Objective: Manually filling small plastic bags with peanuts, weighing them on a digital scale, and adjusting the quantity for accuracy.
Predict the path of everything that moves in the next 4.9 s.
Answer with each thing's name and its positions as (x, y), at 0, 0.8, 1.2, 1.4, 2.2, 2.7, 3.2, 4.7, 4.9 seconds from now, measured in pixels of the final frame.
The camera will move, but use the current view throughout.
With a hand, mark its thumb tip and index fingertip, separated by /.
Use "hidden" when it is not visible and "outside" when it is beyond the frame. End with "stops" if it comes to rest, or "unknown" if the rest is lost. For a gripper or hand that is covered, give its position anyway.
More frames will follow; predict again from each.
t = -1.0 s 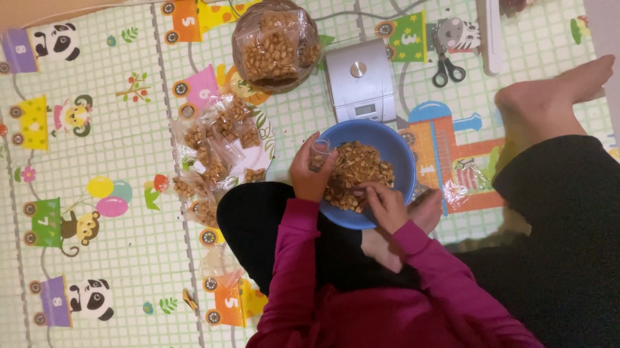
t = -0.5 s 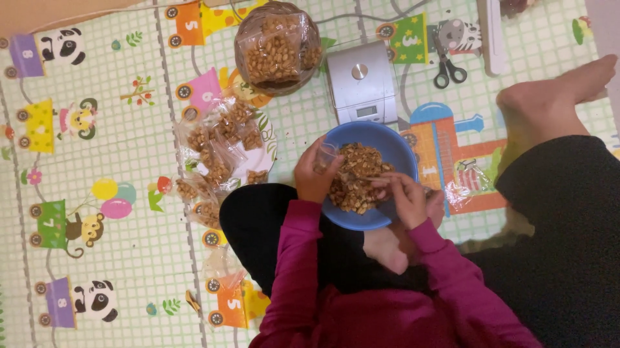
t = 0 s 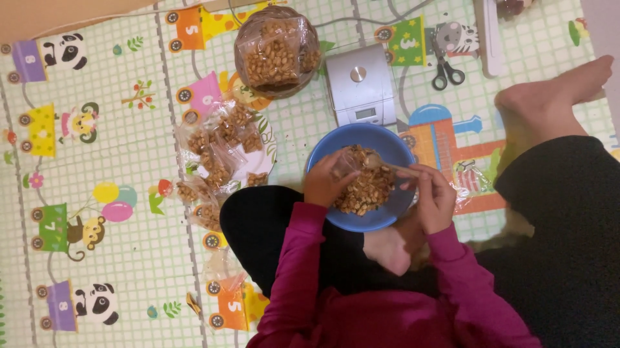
small clear plastic bag of peanuts: (342, 166) (332, 161) (333, 162) (333, 162) (328, 161) (318, 160) (319, 160) (337, 165) (329, 163)
metal spoon: (387, 166) (396, 167) (387, 168) (382, 167) (370, 168) (357, 180) (354, 186) (383, 163) (384, 163)
left hand: (362, 175)/(346, 150) (345, 160)/(328, 136) (347, 160)/(330, 137) (347, 161)/(331, 138) (343, 158)/(326, 139) (331, 155)/(314, 137) (330, 154)/(315, 138) (350, 165)/(337, 143) (344, 160)/(329, 140)
right hand: (424, 172)/(409, 166) (415, 173)/(409, 163) (396, 177)/(394, 167) (391, 179)/(387, 168) (376, 184)/(372, 173) (363, 192)/(357, 179) (369, 193)/(357, 186) (415, 190)/(403, 172) (414, 185)/(404, 171)

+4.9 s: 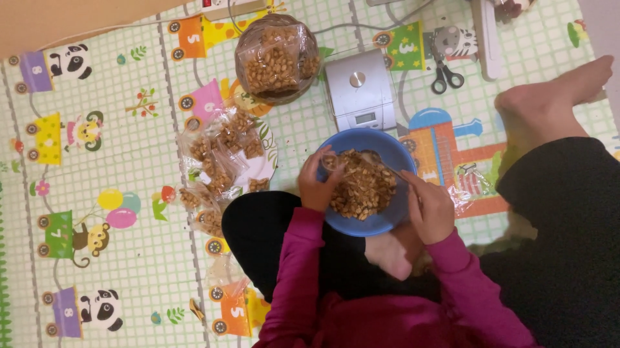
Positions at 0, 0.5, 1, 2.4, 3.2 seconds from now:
small clear plastic bag of peanuts: (329, 166) (322, 165) (324, 164) (340, 172) (341, 174)
metal spoon: (384, 165) (361, 177) (355, 187) (381, 173) (383, 172)
left hand: (344, 163)/(329, 144) (335, 158)/(323, 142) (331, 158)/(323, 142) (353, 176)/(341, 156) (355, 177)/(345, 157)
right hand: (414, 187)/(404, 174) (379, 198)/(372, 184) (373, 203)/(362, 191) (408, 186)/(394, 174) (410, 186)/(397, 174)

